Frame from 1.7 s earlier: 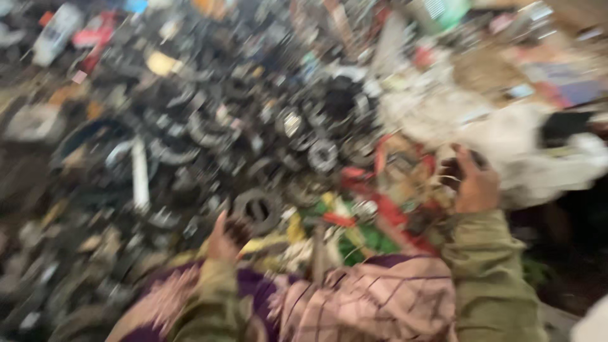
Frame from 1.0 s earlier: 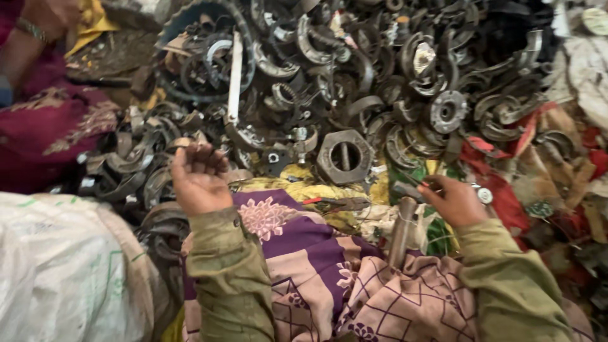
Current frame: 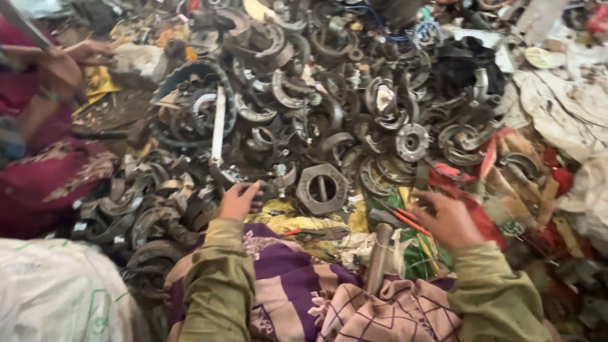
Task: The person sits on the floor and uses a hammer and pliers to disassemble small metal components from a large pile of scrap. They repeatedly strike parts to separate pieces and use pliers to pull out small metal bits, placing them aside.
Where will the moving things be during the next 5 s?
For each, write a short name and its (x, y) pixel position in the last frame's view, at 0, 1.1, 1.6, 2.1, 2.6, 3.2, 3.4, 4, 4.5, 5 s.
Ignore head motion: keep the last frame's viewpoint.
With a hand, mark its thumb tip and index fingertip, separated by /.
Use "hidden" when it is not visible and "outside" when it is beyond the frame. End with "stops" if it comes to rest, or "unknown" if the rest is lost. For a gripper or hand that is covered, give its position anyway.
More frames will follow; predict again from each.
left hand: (256, 184)/(257, 186) (343, 141)/(339, 130) (364, 109)/(357, 97) (340, 95)/(339, 89) (321, 101)/(312, 88) (316, 105)/(310, 79) (383, 99)/(392, 83) (399, 101)/(397, 91) (341, 106)/(336, 98) (402, 99)/(401, 98)
right hand: (410, 207)/(417, 195) (424, 201)/(428, 189) (419, 201)/(418, 185) (421, 201)/(419, 184) (417, 203)/(417, 186) (418, 201)/(419, 187) (419, 200)/(420, 184) (420, 195)/(422, 181) (420, 200)/(420, 186) (419, 197)/(420, 180)

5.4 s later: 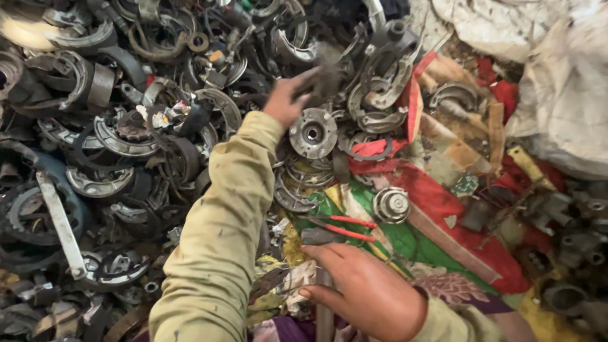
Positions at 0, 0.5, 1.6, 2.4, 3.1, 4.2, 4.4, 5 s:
metal cylinder part with black rubber boot: hidden hidden (175, 303) (244, 313) (259, 310) outside outside outside
left hand: (308, 97)/(315, 72) (308, 92)/(293, 59) (131, 314)/(133, 301) (198, 289)/(210, 280) (225, 285)/(235, 275) (157, 329)/(188, 341) (159, 333)/(193, 338) (167, 330)/(205, 330)
right hand: (307, 291)/(307, 245) (304, 291)/(307, 249) (309, 295)/(315, 262) (299, 285)/(279, 303) (276, 323)/(262, 328) outside outside outside

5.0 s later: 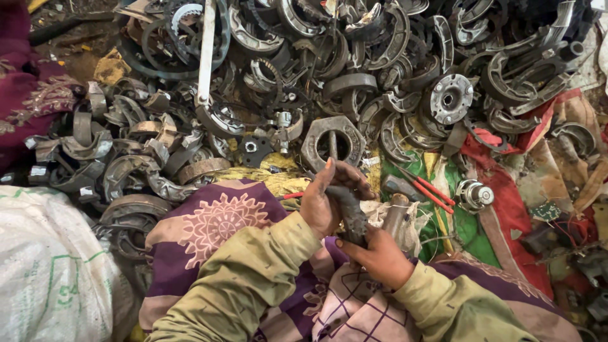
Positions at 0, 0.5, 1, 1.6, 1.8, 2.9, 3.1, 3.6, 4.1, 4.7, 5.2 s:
metal cylinder part with black rubber boot: (351, 214) (362, 210) (356, 211) (372, 201) (367, 203) (360, 210) (362, 209) (364, 204) (357, 208) (359, 206) (364, 180)
left hand: (325, 161)/(351, 177) (366, 178)/(366, 189) (356, 177)/(356, 179) (356, 165)/(374, 169) (347, 166)/(371, 167) (345, 163)/(357, 185) (348, 162)/(362, 183) (346, 168)/(364, 180) (342, 170)/(354, 182) (342, 167)/(355, 183) (375, 197)/(375, 191)
right hand: (340, 245)/(352, 250) (348, 233)/(354, 242) (344, 242)/(356, 251) (358, 229)/(372, 247) (353, 231)/(366, 247) (346, 240)/(363, 250) (348, 238)/(363, 249) (350, 231)/(360, 235) (350, 234)/(367, 243) (350, 234)/(368, 242) (362, 235)/(364, 215)

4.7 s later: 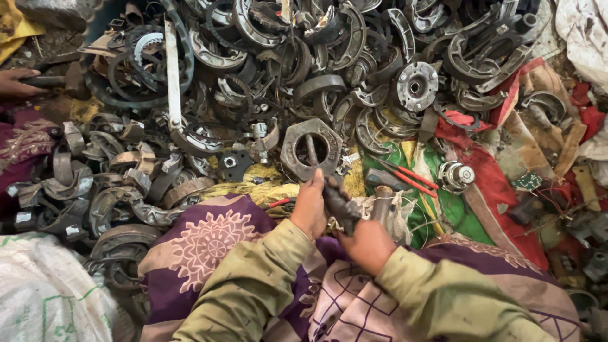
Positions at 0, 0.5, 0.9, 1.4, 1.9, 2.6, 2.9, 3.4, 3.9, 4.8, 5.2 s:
hammer with wooden handle: (382, 207) (382, 207) (374, 220) (397, 205) (390, 159) (398, 168) (352, 178) (351, 182) (374, 172) (360, 170) (346, 182)
metal cylinder part with black rubber boot: (340, 206) (339, 180) (281, 182) (324, 174) (323, 175) (321, 177) (322, 182) (317, 180) (317, 165) (319, 167) (315, 173)
left hand: (318, 170)/(332, 184) (349, 195)/(351, 189) (294, 202)/(295, 191) (324, 194)/(312, 186) (315, 193)/(308, 187) (303, 181)/(305, 184) (299, 181)/(301, 183) (296, 179)/(299, 182) (303, 182)/(301, 183) (295, 174)/(296, 181) (295, 178)/(295, 183)
right hand: (336, 234)/(356, 239) (346, 234)/(347, 214) (369, 214)/(394, 194) (387, 185)/(383, 197) (373, 194)/(392, 168) (376, 191)/(388, 182) (350, 200)/(369, 185) (352, 200)/(369, 190) (361, 195)/(371, 186) (355, 188)/(369, 190) (343, 193)/(363, 189)

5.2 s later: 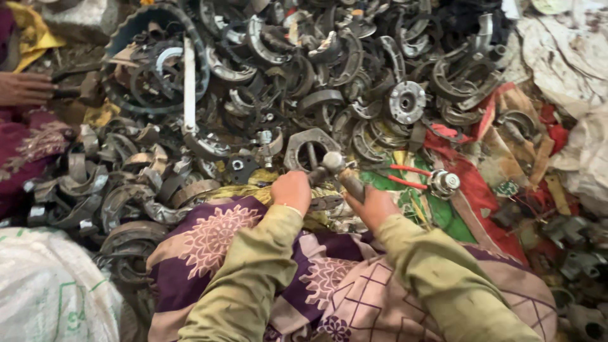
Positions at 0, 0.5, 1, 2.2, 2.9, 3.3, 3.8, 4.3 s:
hammer with wooden handle: (349, 181) (373, 169) (420, 164) (363, 168) (348, 186) (377, 162) (349, 184) (410, 174)
left hand: (299, 181)/(299, 186) (300, 183)/(299, 188) (307, 196)/(298, 192) (314, 193)/(309, 188) (306, 192)/(295, 189) (307, 192)/(300, 191) (311, 195)/(301, 191) (312, 199)/(303, 195)
right hand: (346, 192)/(363, 189) (362, 185)/(370, 174) (396, 182)/(397, 192) (359, 184)/(369, 194) (349, 210)/(370, 205) (370, 188)/(375, 191) (349, 200)/(368, 200) (389, 195)/(388, 188)

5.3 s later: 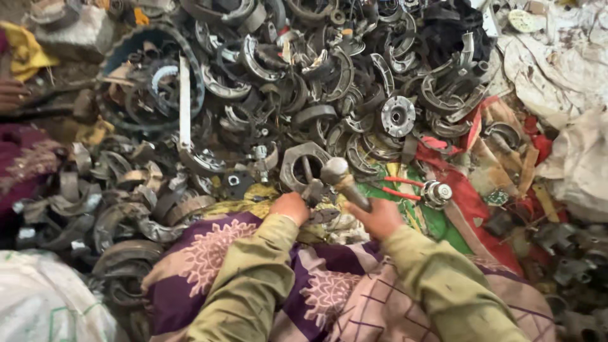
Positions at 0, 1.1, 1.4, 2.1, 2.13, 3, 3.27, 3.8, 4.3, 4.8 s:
hammer with wooden handle: (349, 188) (370, 219) (366, 232) stops
long-nose pliers with red handles: (397, 186) (397, 186) (397, 186) (397, 186) (397, 186) (397, 186) (397, 186) (397, 186) (379, 192) (375, 193)
metal cylinder part with black rubber boot: (313, 192) (318, 175) (336, 206) (330, 200) (330, 200) (336, 196) (346, 201) (331, 179) (325, 178) (316, 180)
left hand: (311, 209)/(297, 206) (314, 188)/(309, 179) (320, 203)/(318, 192) (317, 192)/(311, 189) (318, 191)/(311, 189) (328, 187)/(320, 184) (343, 211)/(341, 192) (320, 189)/(321, 170) (334, 191)/(313, 170) (318, 187)/(300, 171)
right hand: (348, 207)/(365, 216) (368, 239)/(373, 208) (394, 184)/(380, 186) (355, 207)/(360, 197) (356, 205)/(362, 197) (361, 216)/(362, 196) (370, 204)/(372, 188) (438, 171)/(447, 164) (384, 203)/(389, 192) (376, 197)/(392, 200)

